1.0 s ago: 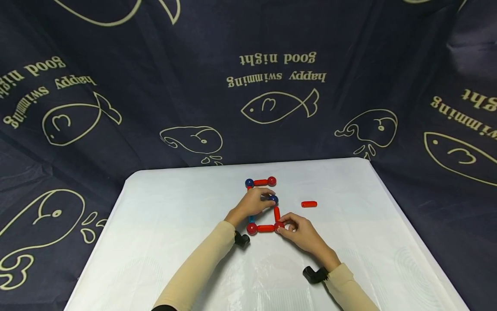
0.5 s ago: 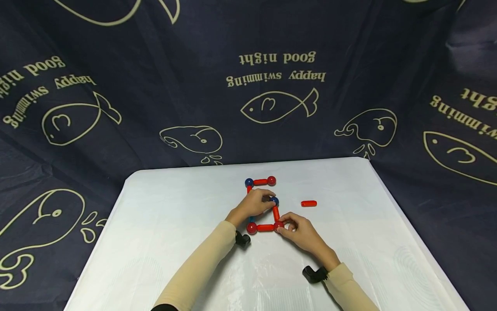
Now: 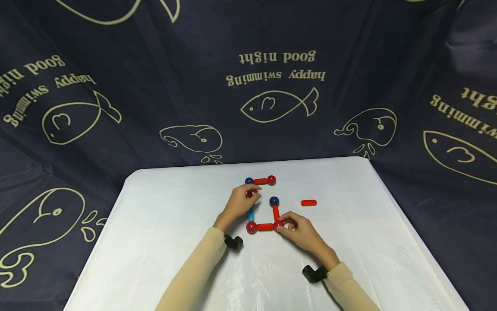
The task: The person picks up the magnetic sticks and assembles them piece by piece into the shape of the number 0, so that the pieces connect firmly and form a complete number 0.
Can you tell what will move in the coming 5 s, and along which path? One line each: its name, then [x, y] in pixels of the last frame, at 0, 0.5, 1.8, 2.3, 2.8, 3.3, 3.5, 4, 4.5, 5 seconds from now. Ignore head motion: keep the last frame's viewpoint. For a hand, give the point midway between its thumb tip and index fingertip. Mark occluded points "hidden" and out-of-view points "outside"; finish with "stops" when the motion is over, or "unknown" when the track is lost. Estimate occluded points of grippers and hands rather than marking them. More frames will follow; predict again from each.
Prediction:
red magnetic stick: [308, 203] [308, 203] [308, 203] [309, 203] [309, 202] [308, 203] [309, 203] [309, 201] [304, 200] [300, 197]
left hand: [261, 193] [252, 197] [250, 202] stops
right hand: [278, 227] [278, 227] [287, 223] [310, 204] [311, 201] [309, 204] [310, 204] [309, 203] [304, 201] [300, 198]

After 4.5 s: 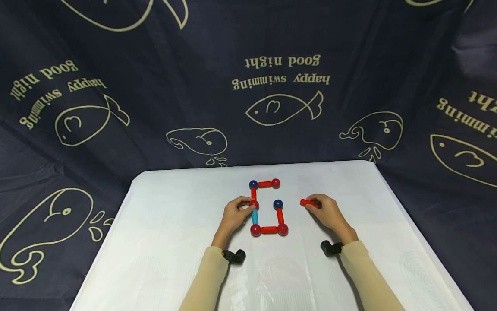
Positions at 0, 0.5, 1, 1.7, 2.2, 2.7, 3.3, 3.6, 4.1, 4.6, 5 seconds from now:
red magnetic stick: [308, 203] [304, 201] [300, 198] [292, 193] [290, 192] [285, 189] [279, 190] stops
right hand: [308, 205] [304, 201] [299, 198] [291, 191] [289, 190] [284, 188] [280, 187] stops

